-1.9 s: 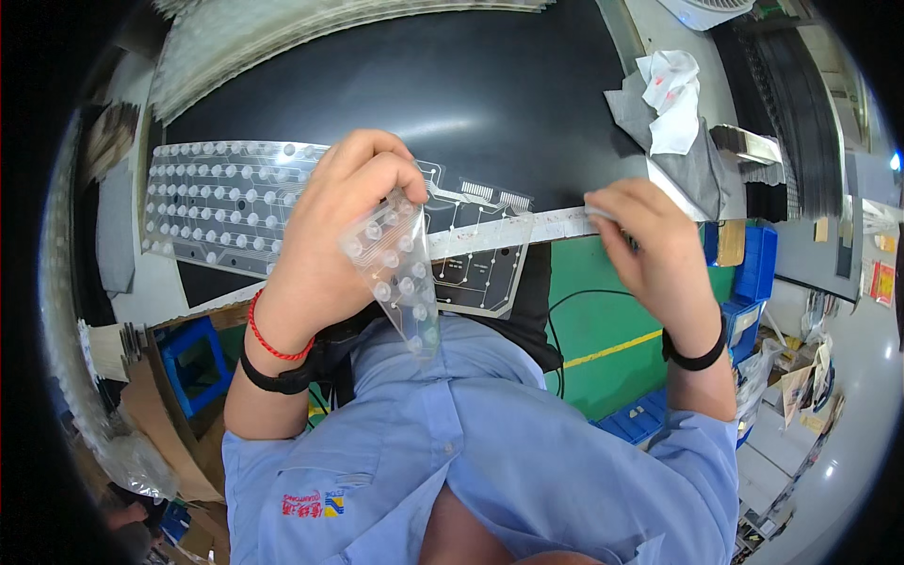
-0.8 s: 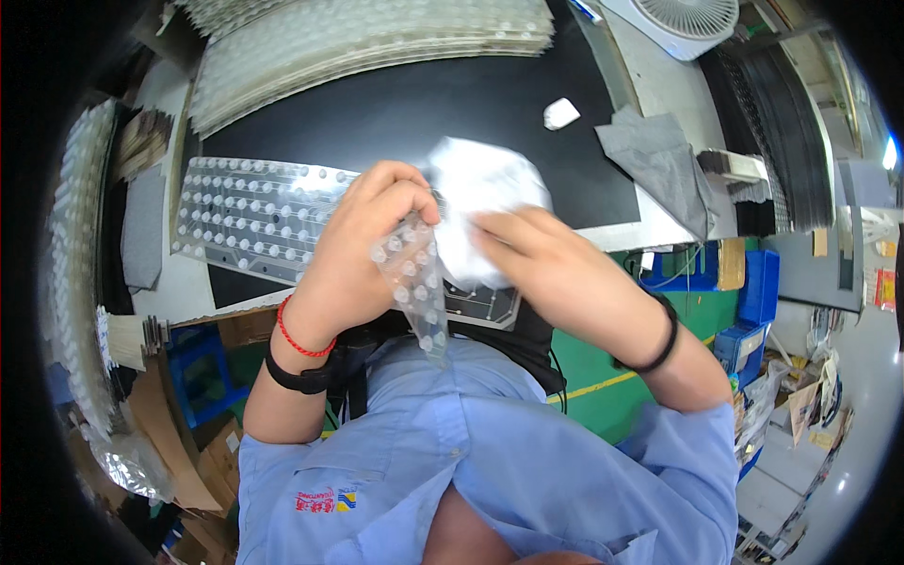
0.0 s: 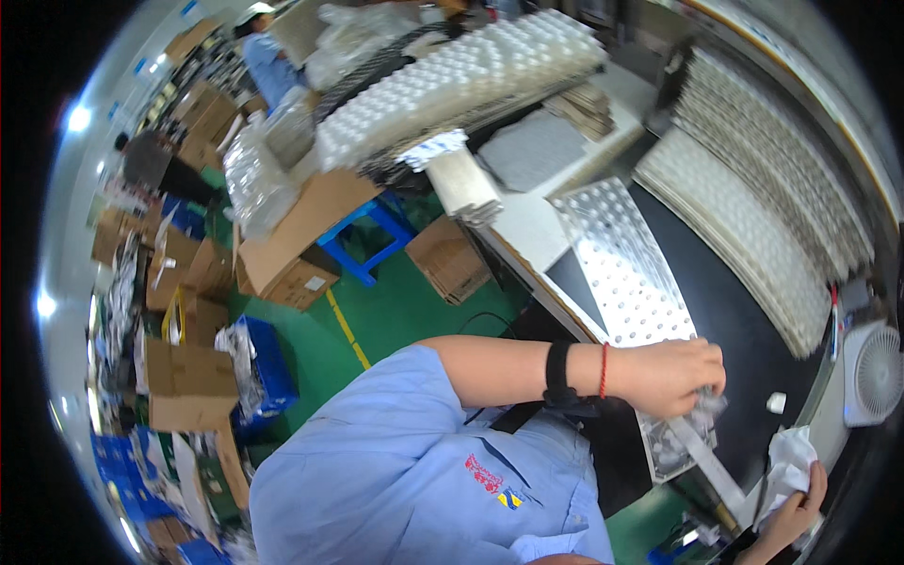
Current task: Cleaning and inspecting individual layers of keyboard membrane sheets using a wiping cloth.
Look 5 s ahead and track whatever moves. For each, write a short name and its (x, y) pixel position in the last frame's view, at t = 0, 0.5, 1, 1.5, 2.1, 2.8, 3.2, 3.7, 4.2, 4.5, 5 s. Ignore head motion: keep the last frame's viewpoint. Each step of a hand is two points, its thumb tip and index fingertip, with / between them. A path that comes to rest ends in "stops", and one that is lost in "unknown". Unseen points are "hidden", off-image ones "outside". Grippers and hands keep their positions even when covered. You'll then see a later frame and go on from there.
clear keyboard membrane sheet: (647, 322) (647, 322) (638, 333) (742, 306) (752, 237) stops
clear keyboard membrane sheet: (445, 73) (445, 73) (445, 73) (445, 73) (445, 73) (492, 57) (460, 47) (630, 315) (646, 344) (643, 342) (633, 339)
left hand: (687, 397)/(708, 395) (691, 416)/(716, 412) (661, 405)/(677, 420) (634, 358)/(649, 368) (634, 341)/(656, 347) (442, 76)/(445, 64) (489, 102)/(498, 79) (608, 328)/(637, 335) (610, 339)/(629, 347) (685, 377)/(725, 370) (690, 393)/(709, 386)
right hand: (805, 490)/(811, 472) (700, 492)/(668, 493) (688, 463)/(697, 444) (817, 441)/(819, 428) (840, 333)/(835, 324) (866, 376)/(858, 353) (791, 467)/(786, 428) (766, 454)/(746, 425) (734, 437)/(752, 418) (728, 438)/(746, 420) (772, 431)/(798, 404)

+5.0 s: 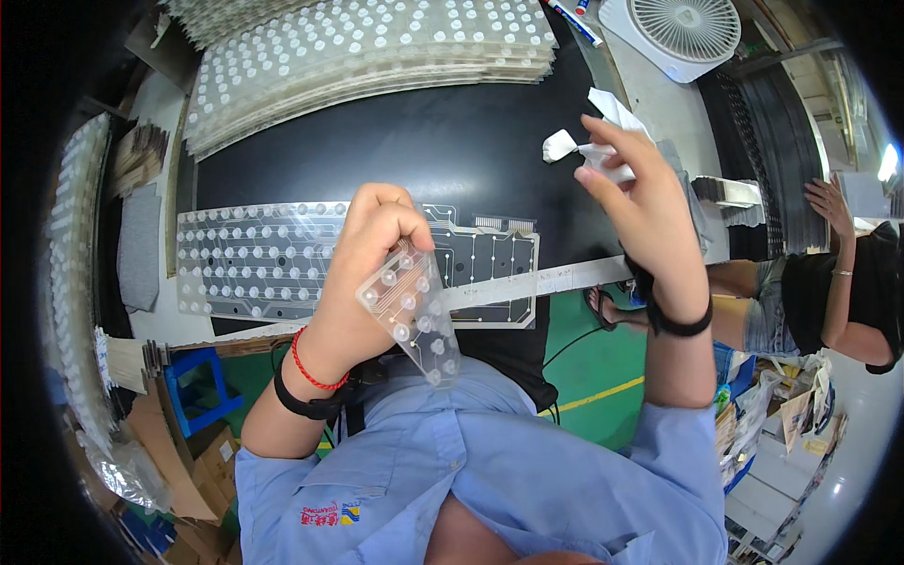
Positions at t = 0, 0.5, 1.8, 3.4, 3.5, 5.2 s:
white wiping cloth: (619, 134) (619, 134) (619, 134) (619, 134) (619, 134) (629, 170)
small white eraser: (559, 145) (547, 188) (547, 263) (517, 271) (528, 275) (561, 137)
left hand: (419, 271)/(425, 247) (420, 282)/(430, 257) (427, 296)/(435, 273) (417, 285)/(422, 267) (416, 286)/(420, 268) (415, 304)/(416, 285)
right hand: (582, 180)/(587, 126) (545, 210)/(549, 180) (551, 276)/(545, 254) (538, 285)/(536, 264) (546, 285)/(543, 266) (616, 161)/(621, 113)

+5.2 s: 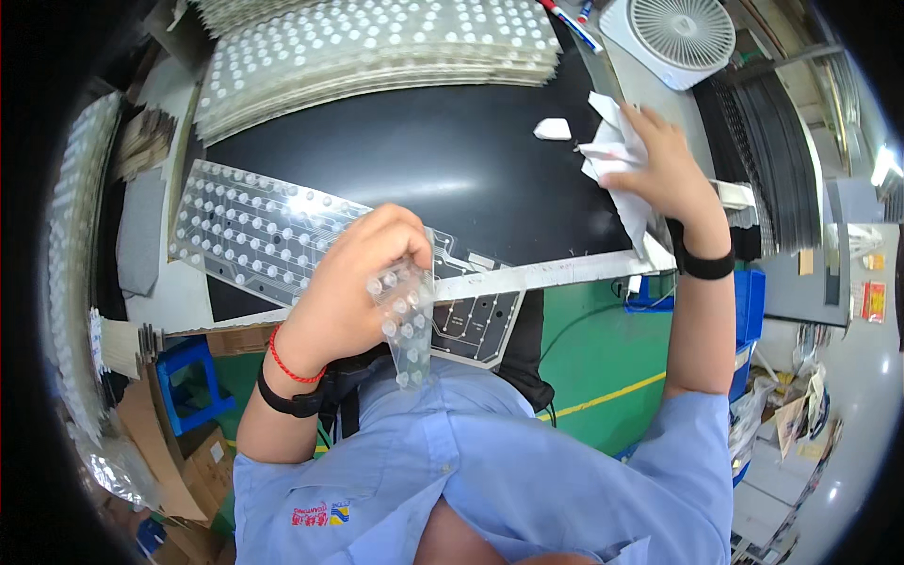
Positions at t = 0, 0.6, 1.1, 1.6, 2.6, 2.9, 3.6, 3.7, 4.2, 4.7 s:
white wiping cloth: (617, 158) (604, 184) (601, 177) (700, 161) (573, 185) (534, 247) (644, 301) (629, 269) (675, 216) (631, 167)
gray cloth: (661, 212) (557, 135) (539, 135) (662, 139) (686, 163) stops
left hand: (410, 287)/(412, 267) (413, 281)/(410, 258) (411, 286)/(409, 262) (418, 287)/(410, 264) (413, 280)/(411, 264) (409, 285)/(406, 266) (415, 285)/(412, 263) (413, 283)/(411, 261) (414, 271)/(416, 253) (379, 257)/(395, 227)
right hand: (604, 150)/(607, 104) (629, 182)/(615, 160) (597, 174)/(595, 147) (714, 120)/(721, 123) (613, 211)/(584, 174) (581, 296)/(558, 263) (657, 304)/(645, 290) (640, 274)/(627, 250) (685, 230)/(678, 208) (520, 278)/(534, 238)

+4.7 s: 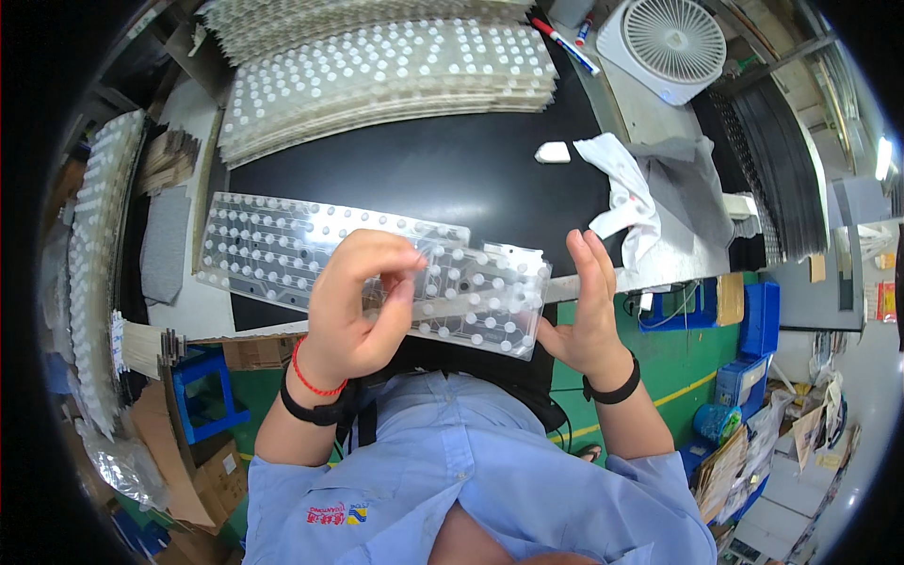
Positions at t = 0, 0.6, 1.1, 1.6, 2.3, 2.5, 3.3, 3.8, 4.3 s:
clear keyboard membrane sheet: (360, 271) (412, 229) (399, 164) (374, 52) (376, 73) stops
left hand: (396, 281)/(411, 254) (221, 280)/(239, 219) (213, 191)/(219, 185) (207, 78)/(217, 80) (216, 89)/(223, 90) (224, 94)/(228, 91) (224, 103)/(223, 100) (72, 241)/(73, 183) (93, 408)/(99, 397)
right hand: (528, 302)/(539, 265) (604, 196)/(590, 186) (648, 147)/(628, 143) (541, 27)/(535, 23) (533, 46)/(536, 40) (527, 49)/(530, 49) (500, 46)/(514, 48) outside/(609, 4) (502, 269)/(489, 287)

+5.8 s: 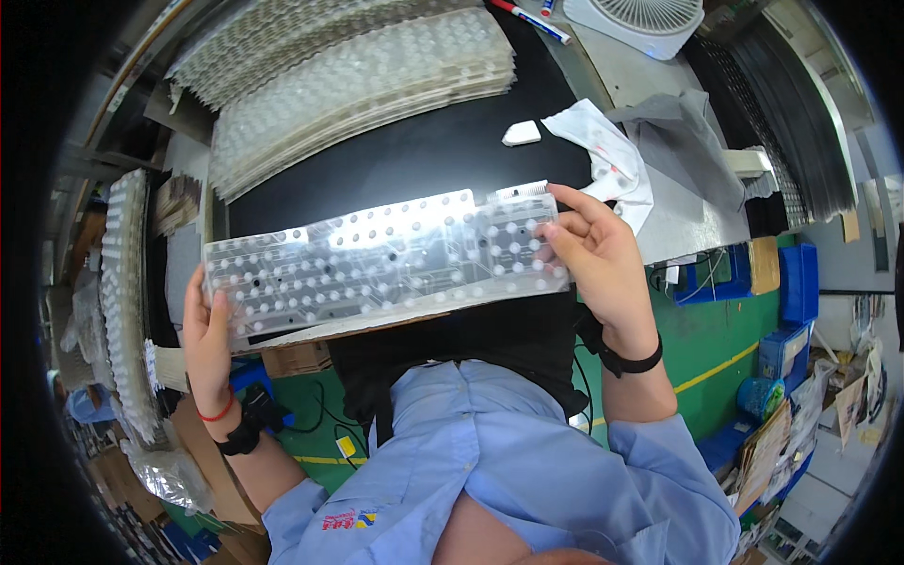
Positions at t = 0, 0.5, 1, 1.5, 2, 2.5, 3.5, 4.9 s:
clear keyboard membrane sheet: (381, 264) (373, 266) (357, 271) stops
white wiping cloth: (610, 158) (610, 158) (610, 158) (610, 158) (610, 158) (610, 158) (610, 158) (501, 238)
small white eraser: (521, 133) (521, 133) (522, 134) (481, 244) (463, 258) (546, 250) (553, 264) (530, 165)
left hand: (218, 292)/(210, 261) (431, 252)/(455, 207) (406, 279)/(410, 248) (412, 290)/(419, 268) (418, 298)/(419, 273) (417, 299)/(418, 276) stops
right hand: (548, 230)/(545, 192) (510, 246)/(522, 201) (525, 146)/(520, 123) (483, 256)/(476, 238) (482, 275)/(469, 255) (553, 262)/(541, 243) (560, 277)/(551, 259) (569, 262)/(543, 238)

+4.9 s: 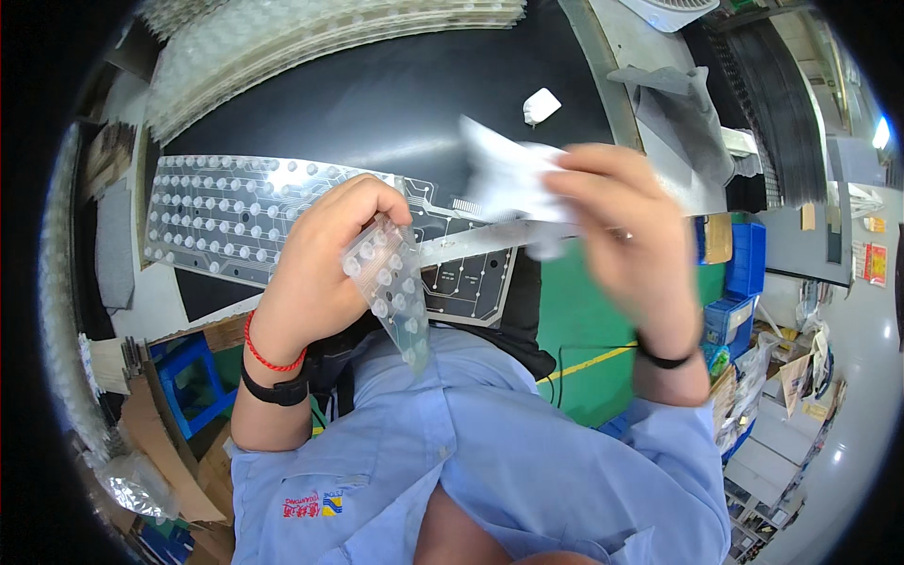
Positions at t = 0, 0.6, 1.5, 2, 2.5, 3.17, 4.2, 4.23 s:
clear keyboard membrane sheet: (308, 226) (304, 229) (306, 122) outside (319, 12) stops
clear keyboard membrane sheet: (59, 261) (59, 261) (59, 261) (59, 261) (66, 267) (272, 247) (323, 253) (325, 256)
white wiping cloth: (516, 181) (625, 122) (612, 120) stops
left hand: (391, 249)/(395, 224) (384, 246)/(393, 226) (226, 331)/(227, 341) unknown
right hand: (581, 214)/(559, 185) (602, 185)/(621, 132) (601, 85)/(585, 66) outside outside (582, 134)/(488, 128) (510, 240)/(509, 228) (525, 224)/(522, 209)

